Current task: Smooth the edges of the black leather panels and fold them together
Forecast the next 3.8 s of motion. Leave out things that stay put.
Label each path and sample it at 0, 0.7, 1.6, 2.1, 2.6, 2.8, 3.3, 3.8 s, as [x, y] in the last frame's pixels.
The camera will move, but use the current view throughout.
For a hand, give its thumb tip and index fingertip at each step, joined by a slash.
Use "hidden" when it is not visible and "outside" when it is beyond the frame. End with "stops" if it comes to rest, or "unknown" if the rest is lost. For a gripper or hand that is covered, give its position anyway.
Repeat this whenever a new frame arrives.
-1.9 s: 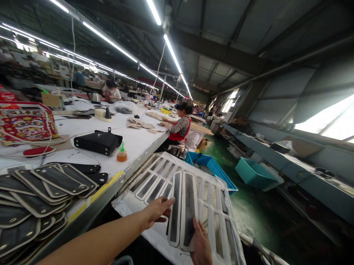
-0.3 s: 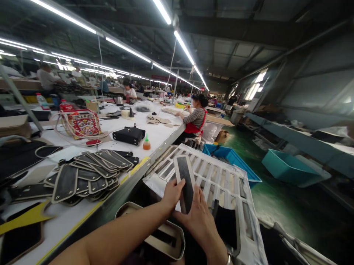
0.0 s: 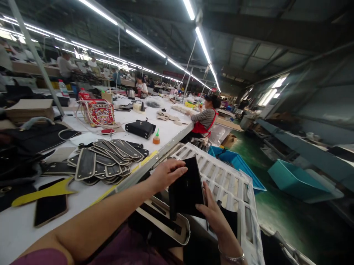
black leather panel with cream edging: [186, 188] [171, 195] [156, 199] [153, 208] [151, 210] [152, 206] [165, 213] [164, 216]
black leather handbag body: [160, 225] [153, 225] [151, 228] [147, 231] [149, 235] [148, 231] [155, 232] [154, 231]
left hand: [187, 172]/[187, 167] [144, 198]/[145, 193] [134, 194]/[134, 185] [130, 194]/[135, 187] [130, 199]/[136, 199] [130, 199]/[132, 200] [161, 216]/[162, 212] [160, 219]/[174, 221]
right hand: [199, 204]/[203, 182] [182, 220]/[181, 195] [168, 222]/[160, 204] [168, 230]/[158, 212] [172, 230]/[156, 211] [168, 230]/[154, 208] [176, 219]/[172, 201] [185, 223]/[182, 221]

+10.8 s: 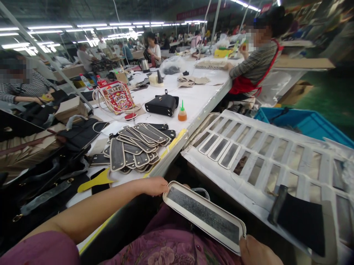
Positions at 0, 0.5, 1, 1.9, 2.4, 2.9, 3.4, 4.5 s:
black leather panel with cream edging: [204, 215] [204, 210] [198, 212] [197, 210] [200, 214] [204, 217] [208, 228] [198, 213]
black leather handbag body: [201, 226] [202, 220] [198, 219] [197, 216] [197, 224] [202, 226] [206, 233] [198, 206]
left hand: [171, 189]/[163, 195] [172, 187]/[162, 193] [212, 243]/[222, 231] [219, 257]/[230, 237] [168, 186]/[163, 186] [198, 203]/[210, 199] [211, 223]/[226, 220] [180, 197]/[196, 199]

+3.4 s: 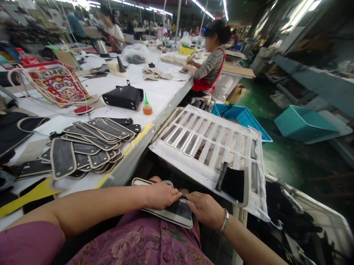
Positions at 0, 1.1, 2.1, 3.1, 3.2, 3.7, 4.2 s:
black leather panel with cream edging: [168, 207] [159, 197] [162, 199] [160, 199] [161, 198] [160, 199] [155, 198]
black leather handbag body: [165, 211] [159, 191] [162, 192] [167, 218] [169, 218] [158, 216] [145, 211]
left hand: [170, 202]/[182, 196] [142, 187]/[157, 185] [147, 194]/[148, 188] [171, 214]/[170, 213] [172, 212]/[171, 211] [153, 207]/[149, 207] [132, 198]/[131, 200]
right hand: [188, 200]/[185, 204] [160, 183]/[155, 185] [166, 186]/[162, 182] [185, 221]/[184, 222] [186, 220]/[185, 217] [170, 229]/[167, 212] [154, 217]/[149, 204]

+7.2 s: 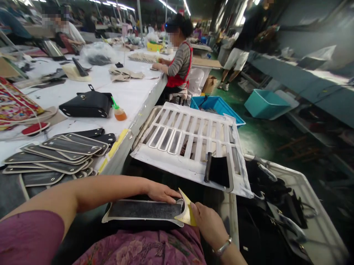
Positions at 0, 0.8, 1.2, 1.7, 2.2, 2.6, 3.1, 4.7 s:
black leather handbag body: [145, 224] [143, 199] [145, 201] [144, 201] [143, 199] [143, 223] [147, 227] [137, 218]
yellow plastic scraper: [189, 211] [184, 191] [184, 190] [186, 195] [185, 200] [185, 206] [201, 221] [194, 232]
left hand: [177, 209]/[185, 201] [172, 183]/[178, 203] [175, 188]/[171, 203] [176, 193]/[176, 203] [175, 197]/[178, 203] [172, 196]/[171, 200] [178, 205]/[176, 205] [171, 225]/[186, 196]
right hand: [193, 203]/[195, 215] [175, 184]/[181, 191] [173, 186]/[179, 190] [174, 188]/[180, 194] [175, 189]/[179, 197] [175, 193]/[178, 197] [197, 205]/[194, 213] [184, 227]/[178, 220]

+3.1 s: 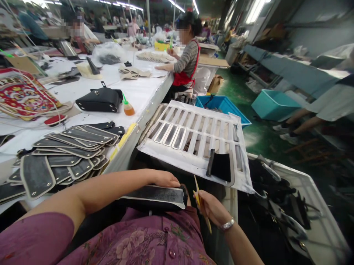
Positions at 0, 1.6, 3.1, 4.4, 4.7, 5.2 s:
black leather panel with cream edging: [153, 195] [148, 190] [149, 194] [149, 196] [146, 197] [140, 193]
black leather handbag body: [153, 205] [144, 198] [152, 212] [151, 214] [142, 211] [134, 205]
yellow plastic scraper: [201, 203] [195, 212] [206, 194] [180, 169] [156, 185] [131, 173]
left hand: [181, 188]/[179, 191] [174, 206]/[189, 182] [172, 212]/[177, 188] [158, 205]/[160, 181] [106, 182]/[121, 176] [101, 180]/[124, 177]
right hand: [199, 190]/[195, 198] [186, 207]/[181, 203] [198, 188]/[197, 185] [174, 165]/[173, 170] [150, 186]/[156, 185] [119, 168]/[129, 171]

